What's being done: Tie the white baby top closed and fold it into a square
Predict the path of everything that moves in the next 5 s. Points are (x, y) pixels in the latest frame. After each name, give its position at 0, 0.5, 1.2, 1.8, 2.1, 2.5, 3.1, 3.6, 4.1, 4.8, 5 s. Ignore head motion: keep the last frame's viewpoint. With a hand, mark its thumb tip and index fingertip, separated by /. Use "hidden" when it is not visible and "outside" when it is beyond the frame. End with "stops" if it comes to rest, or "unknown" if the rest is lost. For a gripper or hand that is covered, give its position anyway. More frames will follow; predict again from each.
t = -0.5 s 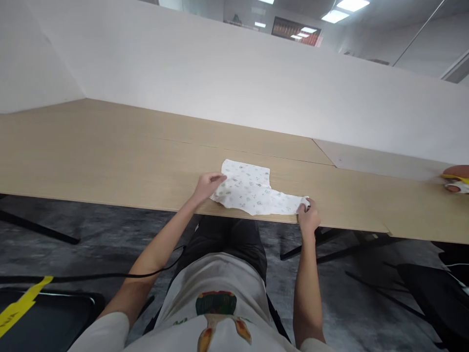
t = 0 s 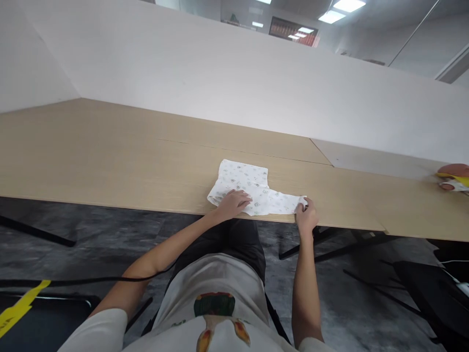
white patterned baby top: (243, 187) (244, 187) (244, 187) (243, 187) (244, 189) (240, 197) (234, 186) stops
left hand: (249, 201)/(252, 203) (254, 203)/(258, 200) (220, 192)/(222, 188) (227, 198)/(229, 195) (226, 198)/(229, 200) (215, 220)/(224, 211) (220, 173)/(218, 163) (216, 179)/(213, 172) (214, 177)/(208, 178) (210, 175)/(208, 175) (209, 173)/(209, 175)
right hand: (303, 205)/(305, 199) (303, 205)/(306, 199) (234, 190)/(234, 182) (254, 203)/(250, 199) (264, 207)/(258, 203) (272, 225)/(264, 219) (260, 178)/(260, 172) (260, 181)/(260, 178) (260, 180)/(259, 179) (262, 178)/(261, 179) (264, 176)/(262, 177)

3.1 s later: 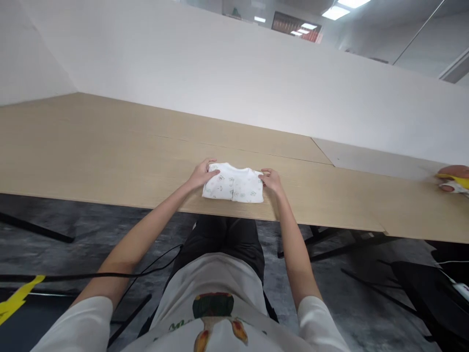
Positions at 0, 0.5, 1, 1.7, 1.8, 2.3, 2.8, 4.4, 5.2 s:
left hand: (219, 172)/(218, 162) (216, 178)/(213, 170) (213, 176)/(207, 177) (209, 173)/(207, 173) (208, 171)/(208, 173) (214, 169)/(215, 169) (217, 165)/(217, 168) (195, 160)/(186, 160) (242, 170)/(242, 169)
right hand: (260, 177)/(260, 171) (259, 180)/(260, 177) (259, 179)/(259, 178) (262, 177)/(261, 178) (263, 175)/(262, 176) (260, 177)/(258, 177) (259, 173)/(259, 176) (288, 179)/(288, 176) (246, 171)/(244, 171)

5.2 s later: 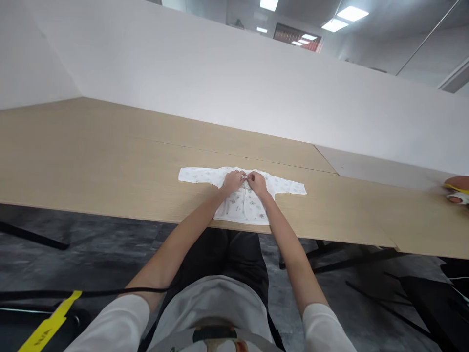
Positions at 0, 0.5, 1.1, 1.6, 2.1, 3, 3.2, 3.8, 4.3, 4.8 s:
left hand: (244, 178)/(244, 176) (244, 175)/(245, 176) (248, 175)/(247, 176) (246, 185)/(245, 188) (246, 184)/(247, 186) (248, 190)/(246, 191) (247, 195)/(244, 196) (246, 198)/(244, 199) stops
right hand: (249, 178)/(247, 178) (250, 178)/(248, 180) (248, 174)/(251, 171) (250, 187)/(251, 187) (250, 185)/(253, 187) (251, 185)/(256, 187) (250, 194)/(254, 196) (250, 200)/(251, 201) stops

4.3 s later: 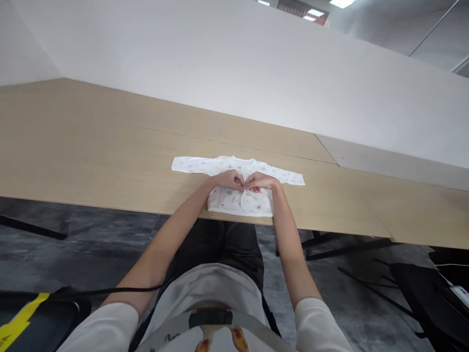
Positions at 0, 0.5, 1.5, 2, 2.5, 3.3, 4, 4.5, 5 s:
left hand: (242, 191)/(244, 189) (243, 190)/(244, 189) (237, 166)/(242, 166) (241, 167)/(244, 168) (242, 166)/(245, 166) (244, 165)/(246, 163) (236, 169)/(240, 169) (243, 177)/(247, 177) (242, 176)/(246, 175)
right hand: (246, 190)/(247, 192) (244, 191)/(248, 191) (240, 163)/(246, 170) (246, 170)/(246, 173) (247, 169)/(245, 171) (244, 169)/(246, 170) (248, 170)/(246, 172) (246, 175)/(252, 181) (247, 178)/(250, 180)

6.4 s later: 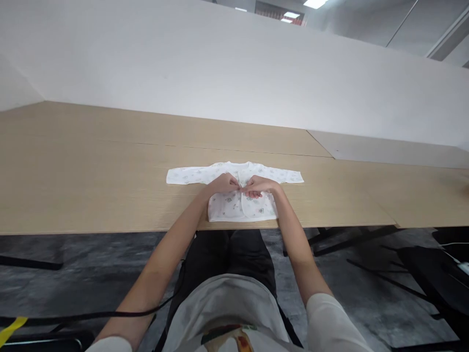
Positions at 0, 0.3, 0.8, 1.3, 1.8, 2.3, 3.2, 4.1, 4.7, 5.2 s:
white patterned baby top: (242, 193) (243, 193) (243, 193) (243, 193) (242, 193) (242, 193) (239, 145) (239, 190) stops
left hand: (240, 188)/(240, 191) (244, 193)/(245, 193) (243, 193)/(245, 193) (244, 192)/(244, 189) (244, 193)/(244, 187) (240, 193)/(240, 185) (172, 120)/(168, 117) (170, 201)/(172, 185) (165, 200)/(163, 180) (164, 192)/(163, 186)
right hand: (240, 193)/(249, 196) (246, 196)/(251, 197) (246, 194)/(250, 196) (247, 194)/(248, 195) (246, 194)/(250, 196) (244, 193)/(251, 193) (318, 140)/(316, 137) (319, 185)/(311, 185) (246, 192)/(237, 186) (226, 202)/(224, 193)

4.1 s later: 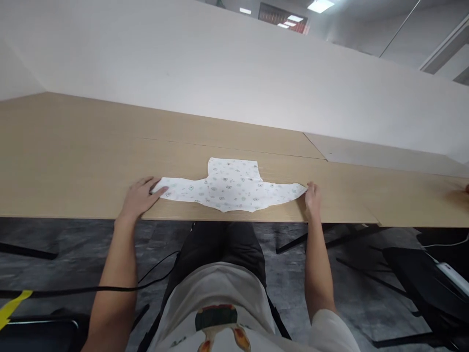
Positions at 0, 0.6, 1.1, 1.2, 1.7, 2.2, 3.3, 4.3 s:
left hand: (167, 193)/(169, 179) (162, 192)/(161, 173) (162, 185)/(161, 179) (166, 176)/(163, 172) (238, 189)/(245, 184) (232, 199)/(237, 191) (200, 165)/(206, 164) (198, 167)/(199, 170)
right hand: (310, 184)/(303, 185) (241, 188)/(232, 182) (221, 197)/(219, 188) (217, 204)/(216, 196) (230, 227)/(224, 225) (262, 214)/(257, 212) (260, 175)/(259, 171) (261, 173)/(259, 174)

